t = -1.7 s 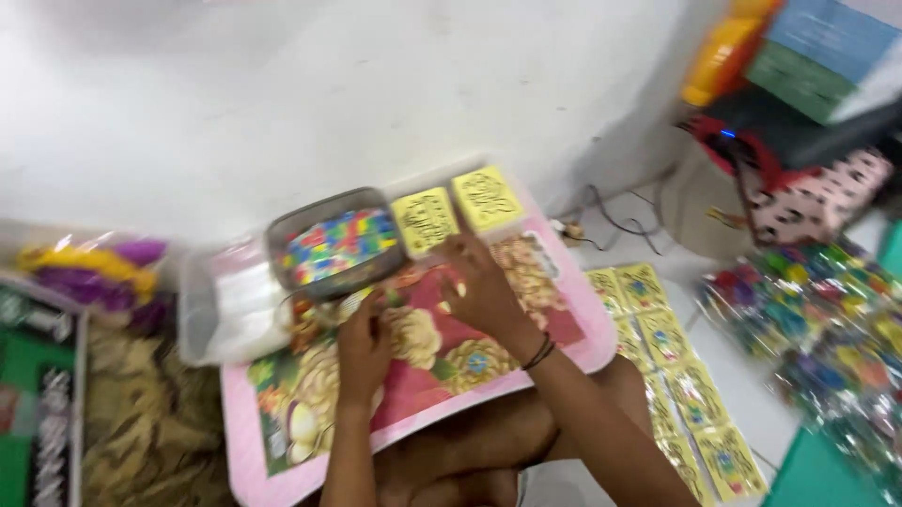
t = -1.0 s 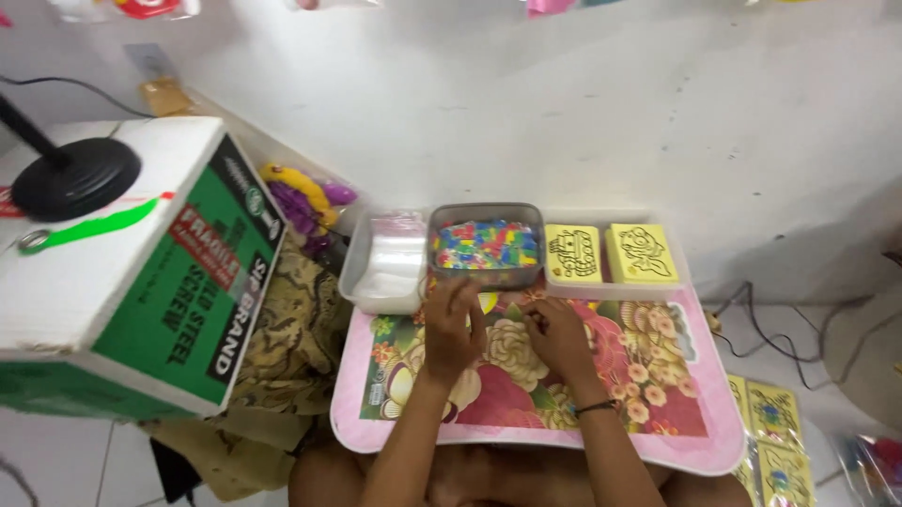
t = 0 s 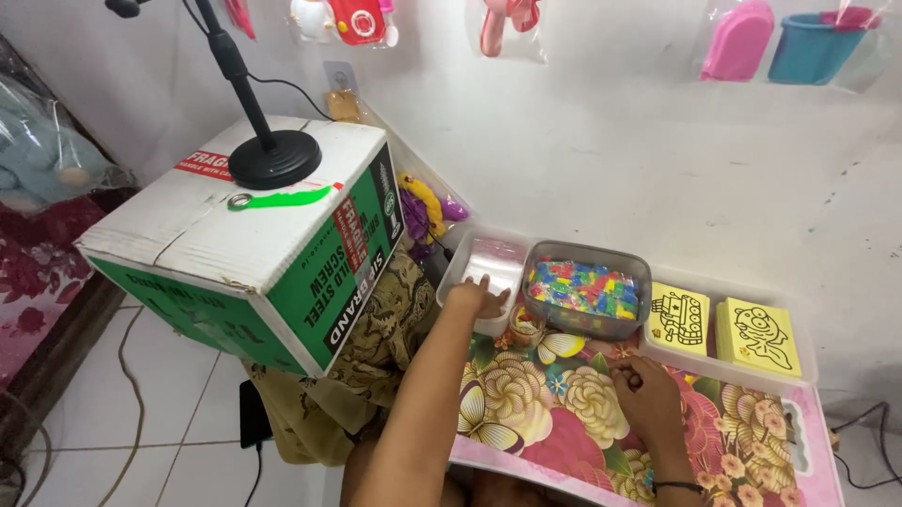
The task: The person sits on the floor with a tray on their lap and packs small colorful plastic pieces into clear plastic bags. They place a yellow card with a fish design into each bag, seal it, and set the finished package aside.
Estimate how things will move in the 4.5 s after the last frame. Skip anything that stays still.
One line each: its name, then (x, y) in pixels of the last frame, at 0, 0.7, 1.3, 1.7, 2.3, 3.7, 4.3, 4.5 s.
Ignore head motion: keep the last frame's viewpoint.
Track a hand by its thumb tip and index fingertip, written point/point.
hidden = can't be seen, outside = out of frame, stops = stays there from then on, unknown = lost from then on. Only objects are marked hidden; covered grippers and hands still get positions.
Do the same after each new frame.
clear plastic bag: (493, 268) (552, 315) (598, 360) (603, 356) (614, 352) (597, 343) stops
left hand: (504, 309)/(506, 292) (545, 324)/(584, 312) (581, 404)/(622, 393) (564, 389)/(559, 352) (604, 368)/(602, 368) (578, 337)/(576, 351) (564, 331)/(579, 350) (552, 329)/(560, 359)
right hand: (617, 376)/(617, 373) (625, 345)/(603, 355) (631, 354)/(625, 348) (655, 355)/(660, 345) (670, 349)/(675, 345) (656, 351)/(644, 349) (649, 345)/(635, 343) (660, 342)/(636, 343)

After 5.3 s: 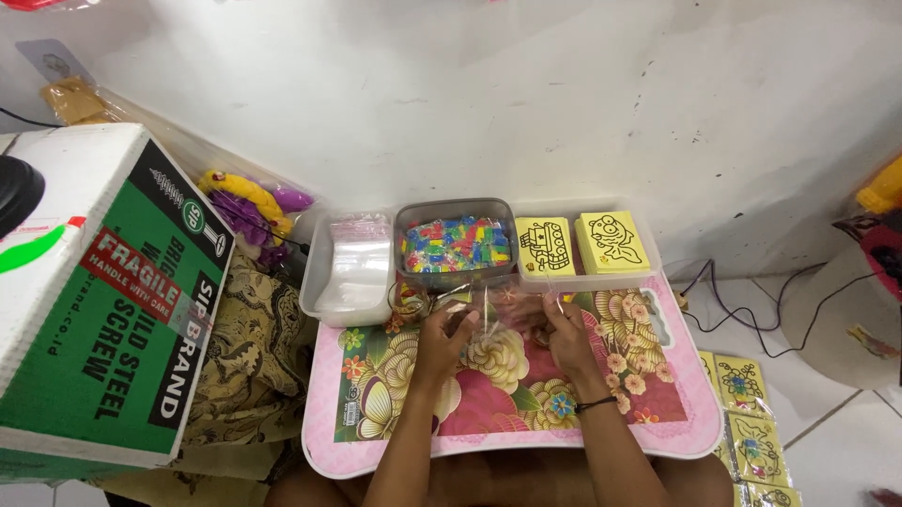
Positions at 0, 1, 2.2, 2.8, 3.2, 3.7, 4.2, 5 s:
yellow fish card: (613, 241) (613, 241) (613, 241) (615, 220) (594, 245) (587, 257) (581, 277) (527, 312)
left hand: (475, 314)/(480, 315) (483, 304)/(483, 328) (471, 302)/(482, 338) (464, 309)/(486, 315) (466, 308)/(483, 327) (468, 306)/(476, 339) (478, 305)/(476, 346) (485, 319)/(492, 323)
right hand: (549, 289)/(521, 309) (608, 294)/(554, 300) (596, 253)/(611, 250) (632, 237)/(630, 223) (624, 260)/(614, 235) (597, 280)/(632, 252) (590, 296)/(618, 272) (576, 307)/(566, 305)

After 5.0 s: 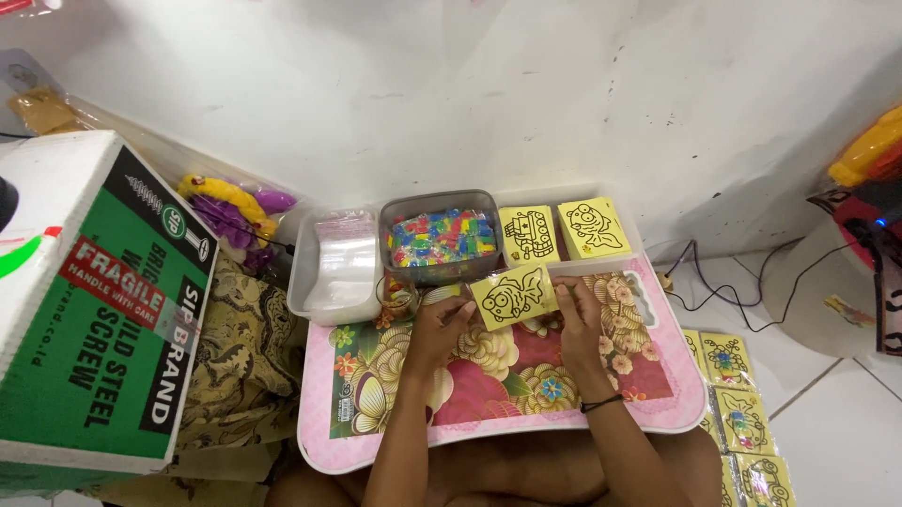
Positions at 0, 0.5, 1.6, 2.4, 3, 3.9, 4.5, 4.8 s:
yellow fish card: (513, 296) (499, 299) (476, 308) stops
right hand: (562, 290)/(552, 289) (527, 301)/(537, 289) (514, 315)/(516, 300) (517, 309)/(519, 297) (538, 291)/(529, 296) (527, 303)/(515, 289) (546, 291)/(528, 273) (551, 290)/(529, 271)

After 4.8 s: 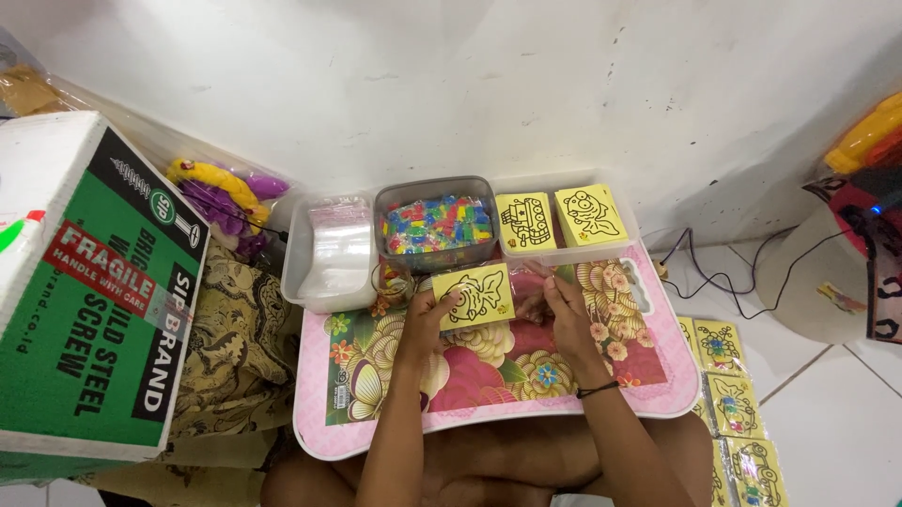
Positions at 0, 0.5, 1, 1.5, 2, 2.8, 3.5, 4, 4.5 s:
left hand: (455, 295)/(461, 306) (452, 289)/(461, 305) (449, 287)/(460, 303) (449, 282)/(458, 308) (452, 285)/(461, 309) (445, 282)/(460, 296) (444, 278)/(449, 294) stops
right hand: (549, 279)/(527, 260) (550, 280)/(530, 262) (549, 278)/(527, 260) (547, 277)/(523, 265) (547, 279)/(527, 258) (546, 279)/(536, 253) (530, 231)/(525, 218) (404, 230)/(430, 250) (421, 237)/(427, 235)

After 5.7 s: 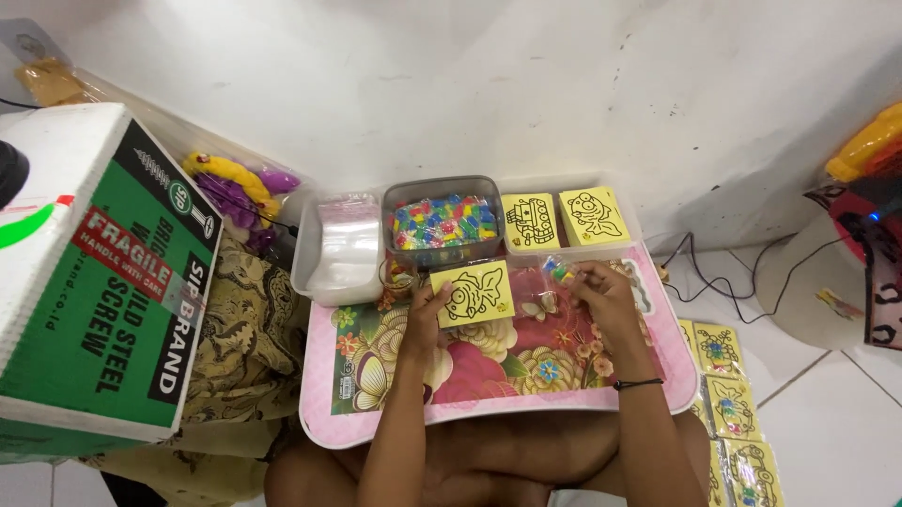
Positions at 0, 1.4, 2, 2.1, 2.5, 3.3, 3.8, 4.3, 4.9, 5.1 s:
clear plastic bag: (489, 292) (491, 300) (499, 300) (501, 299) (505, 302) stops
yellow fish card: (472, 293) (478, 300) (486, 301) (488, 300) (491, 304) stops
small packet of colorful pieces: (558, 270) (491, 289) (475, 287) stops
left hand: (452, 278)/(453, 292) (455, 285)/(463, 302) (470, 297)/(475, 309) (472, 298)/(478, 308) (476, 301)/(479, 306) (474, 299)/(478, 317) (484, 296)/(466, 327) (481, 297)/(479, 320) (477, 303)/(481, 315) (476, 303)/(483, 313)
right hand: (568, 280)/(570, 272) (502, 293)/(514, 295) (504, 287)/(505, 282) (502, 291)/(505, 287) (496, 284)/(507, 287) (493, 295)/(491, 288) (494, 294)/(495, 291) (496, 290)/(494, 288) (498, 291)/(501, 299) (498, 283)/(501, 291)

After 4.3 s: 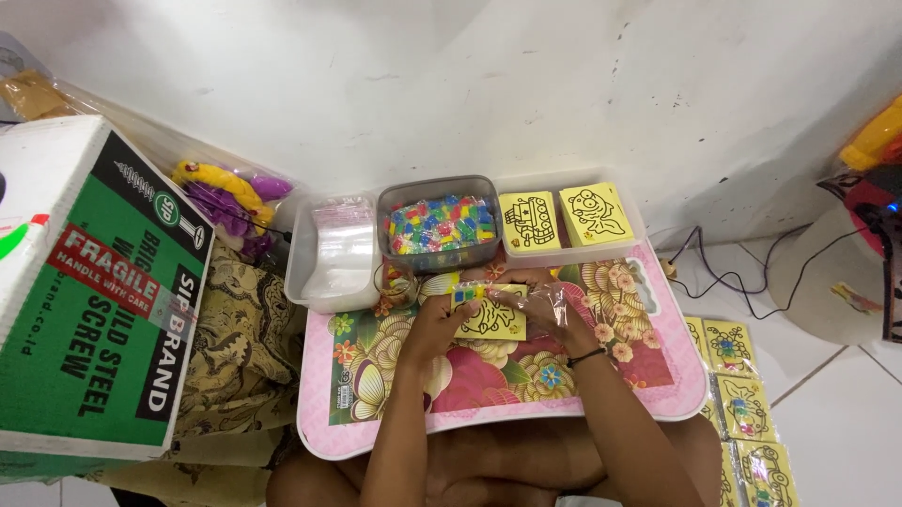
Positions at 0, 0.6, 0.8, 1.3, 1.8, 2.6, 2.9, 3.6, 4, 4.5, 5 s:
clear plastic bag: (505, 310) (506, 311) (505, 310) (494, 296) (496, 290) (490, 294) (486, 291) (485, 298) (475, 305) (483, 303) (467, 304)
yellow fish card: (490, 311) (492, 313) (490, 311) (481, 299) (481, 292) (483, 297) (477, 295) (479, 301) (469, 306) (476, 304) (461, 305)
left hand: (476, 302)/(475, 324) (473, 307)/(477, 319) (472, 306)/(479, 316) (462, 298)/(471, 296) (463, 293)/(471, 286) (461, 307)/(453, 295) (462, 303)/(456, 304) (460, 299)/(466, 293) (448, 291)/(459, 291) (454, 299)/(453, 276) (445, 288)/(437, 317)
right hand: (491, 294)/(490, 292) (493, 295)/(497, 302) (494, 287)/(497, 294) (545, 255)/(535, 265) (614, 236)/(598, 250) (417, 299)/(385, 284) (395, 296)/(383, 294) (388, 287)/(385, 289) (390, 281)/(388, 281) (393, 269)/(391, 269) (399, 270)/(392, 271)

